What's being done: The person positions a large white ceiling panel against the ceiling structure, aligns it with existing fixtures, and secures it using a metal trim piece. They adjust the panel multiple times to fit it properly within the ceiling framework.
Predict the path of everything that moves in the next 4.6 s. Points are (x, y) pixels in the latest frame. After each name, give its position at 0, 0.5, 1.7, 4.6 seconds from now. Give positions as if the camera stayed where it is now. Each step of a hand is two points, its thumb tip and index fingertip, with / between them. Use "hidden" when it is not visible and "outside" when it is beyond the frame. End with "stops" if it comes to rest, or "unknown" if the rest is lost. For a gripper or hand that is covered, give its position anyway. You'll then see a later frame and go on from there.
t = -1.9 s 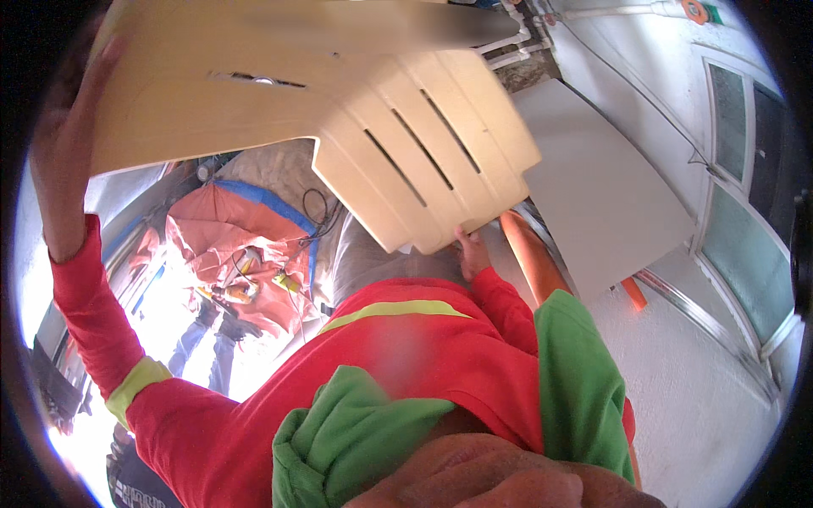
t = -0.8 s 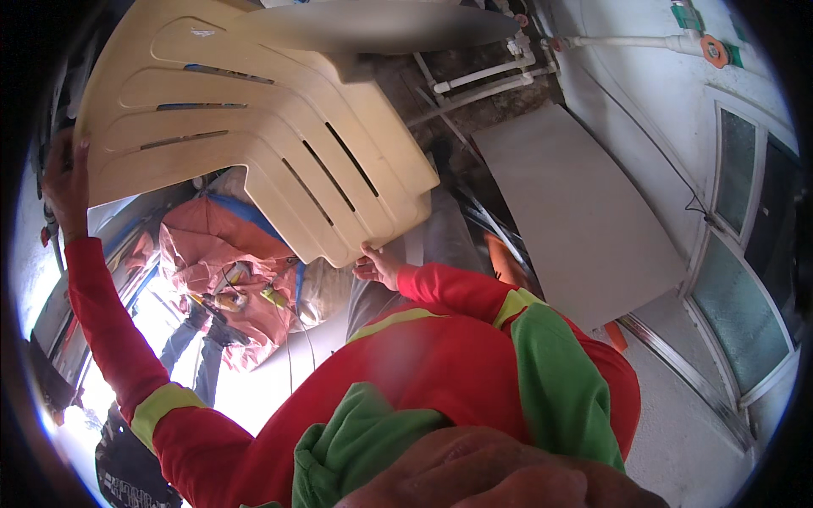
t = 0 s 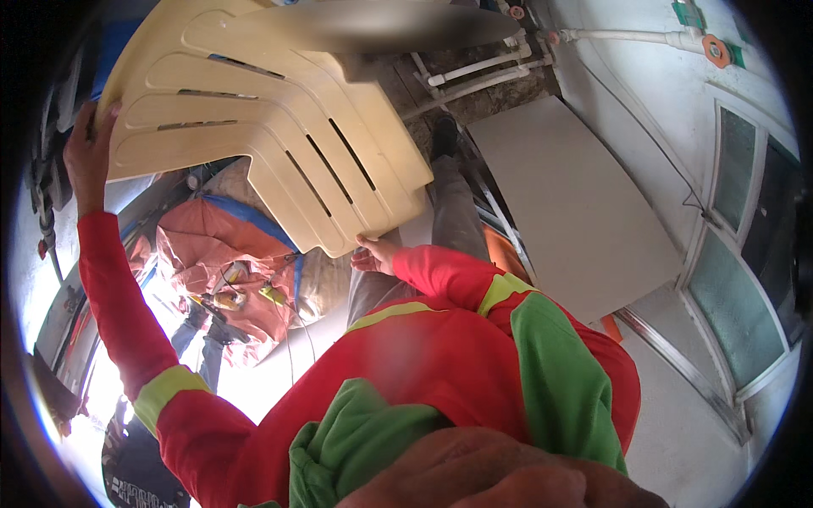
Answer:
beige plastic chair: (277, 117) (255, 136) (232, 163) (220, 236)
left hand: (110, 109)/(96, 102) (95, 184)/(91, 188) (110, 309)/(122, 308) (42, 281)/(42, 281)
right hand: (357, 233)/(356, 243) (381, 221)/(388, 223) (401, 172)/(408, 166) (484, 192)/(478, 195)

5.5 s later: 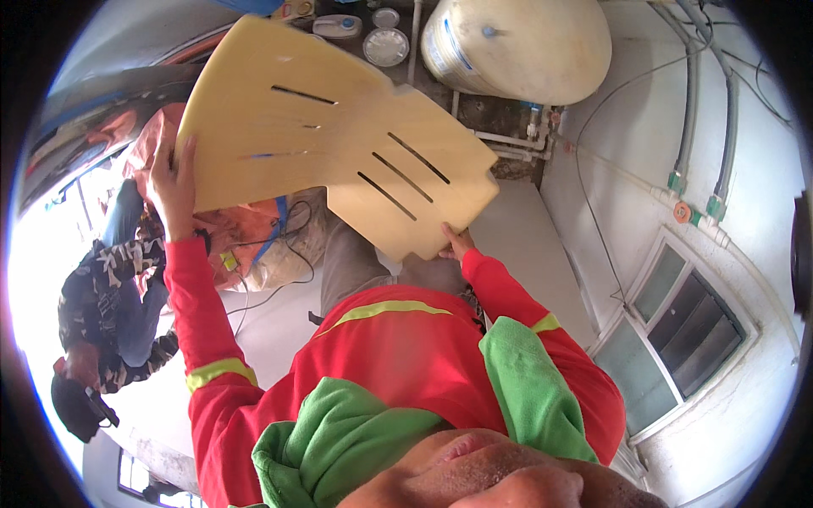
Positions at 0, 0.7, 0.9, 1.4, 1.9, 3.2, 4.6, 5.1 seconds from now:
beige plastic chair: (349, 140) (375, 141) (388, 147) (386, 138) (368, 140) (336, 186) (368, 152) (368, 152)
left hand: (190, 140)/(183, 141) (194, 131)/(196, 150) (233, 104)/(228, 113) (274, 117)/(260, 134) (263, 144)/(247, 147) (325, 164)/(331, 144) (305, 168)/(291, 158) (310, 151)/(309, 128)
right hand: (442, 222)/(448, 220) (426, 210)/(429, 207) (423, 229)/(425, 228) (416, 219)/(421, 215) (415, 214)/(415, 220) (463, 319)/(461, 317) (415, 297)/(422, 263) (422, 335)/(429, 298)

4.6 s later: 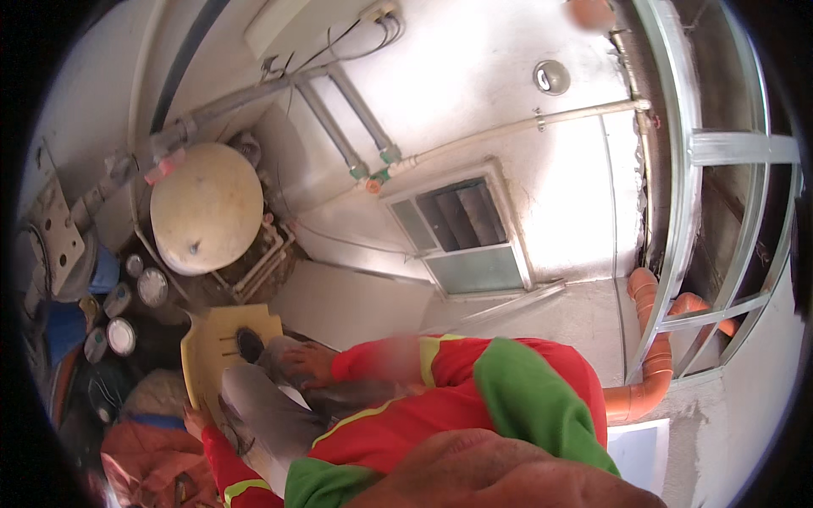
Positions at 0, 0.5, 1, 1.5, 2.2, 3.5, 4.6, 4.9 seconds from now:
large white ceiling panel: (349, 305) (349, 305) (349, 305) (349, 305) (358, 310) (364, 311) (420, 348) (437, 349)
left hand: (198, 397)/(187, 400) (193, 384)/(179, 374) unknown
right hand: (306, 390)/(290, 374) (325, 397)/(309, 382) (394, 369)/(391, 362) (345, 362)/(344, 353) (376, 348)/(382, 351) (402, 357)/(401, 355) (612, 385)/(608, 377) (627, 388)/(621, 381)

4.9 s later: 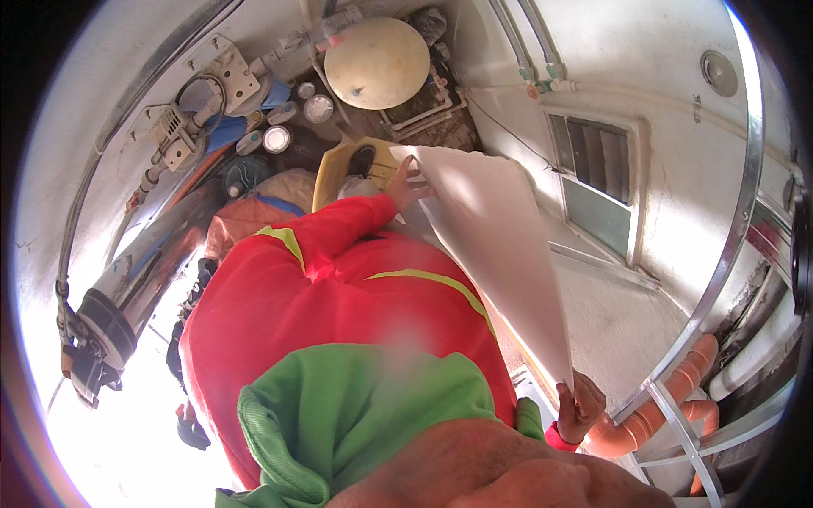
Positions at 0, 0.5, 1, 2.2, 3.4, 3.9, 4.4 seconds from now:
large white ceiling panel: (498, 241) (522, 253) (652, 162) (776, 220) hidden (722, 169) (732, 223)
left hand: (432, 190)/(411, 155) (428, 194)/(415, 152) (481, 175)/(489, 159) (681, 223)/(690, 230) (747, 192)/(733, 196) (748, 189)/(731, 170) (759, 208)/(742, 193)
right hand: (562, 383)/(566, 373) (599, 401)/(603, 391) unknown

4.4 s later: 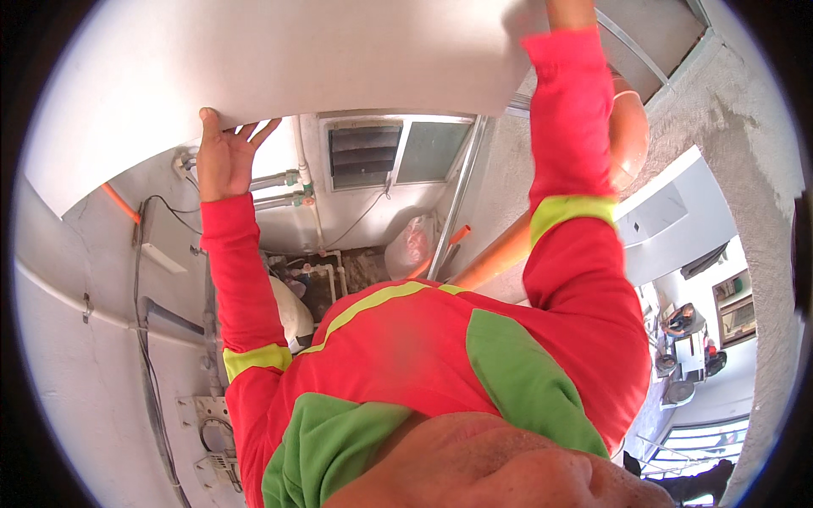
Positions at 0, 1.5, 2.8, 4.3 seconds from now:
large white ceiling panel: (318, 51) outside (371, 34) outside
left hand: (204, 106)/(234, 94) (219, 104)/(220, 108) (204, 189)/(186, 172) (88, 193)/(90, 190)

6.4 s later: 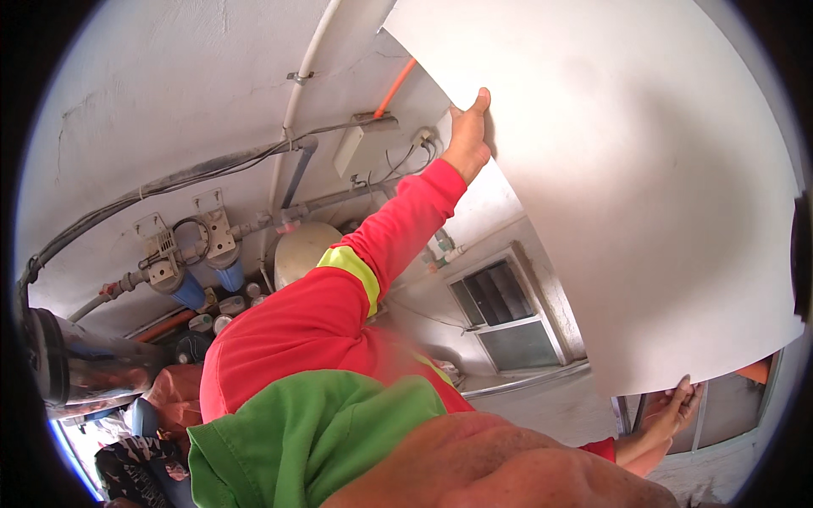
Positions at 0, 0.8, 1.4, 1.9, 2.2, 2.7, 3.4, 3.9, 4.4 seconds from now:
large white ceiling panel: (629, 178) (630, 157) (641, 180) (644, 190) (616, 205) (637, 255) (606, 128) (601, 102) (580, 91)
left hand: (483, 89)/(473, 96) (482, 92)/(465, 94) (477, 85)/(477, 92) (477, 81)/(477, 94) (473, 84)/(468, 91) (485, 77)/(477, 75) (441, 24)/(417, 29) (443, 31)/(408, 36) (440, 35)/(406, 39)
right hand: (695, 381)/(697, 373) (691, 360)/(692, 353) (685, 350)/(703, 363) (666, 341)/(684, 358) (656, 339)/(670, 339) (664, 342)/(669, 342) (680, 349)/(687, 345) (674, 352)/(690, 356) (673, 354)/(695, 363)

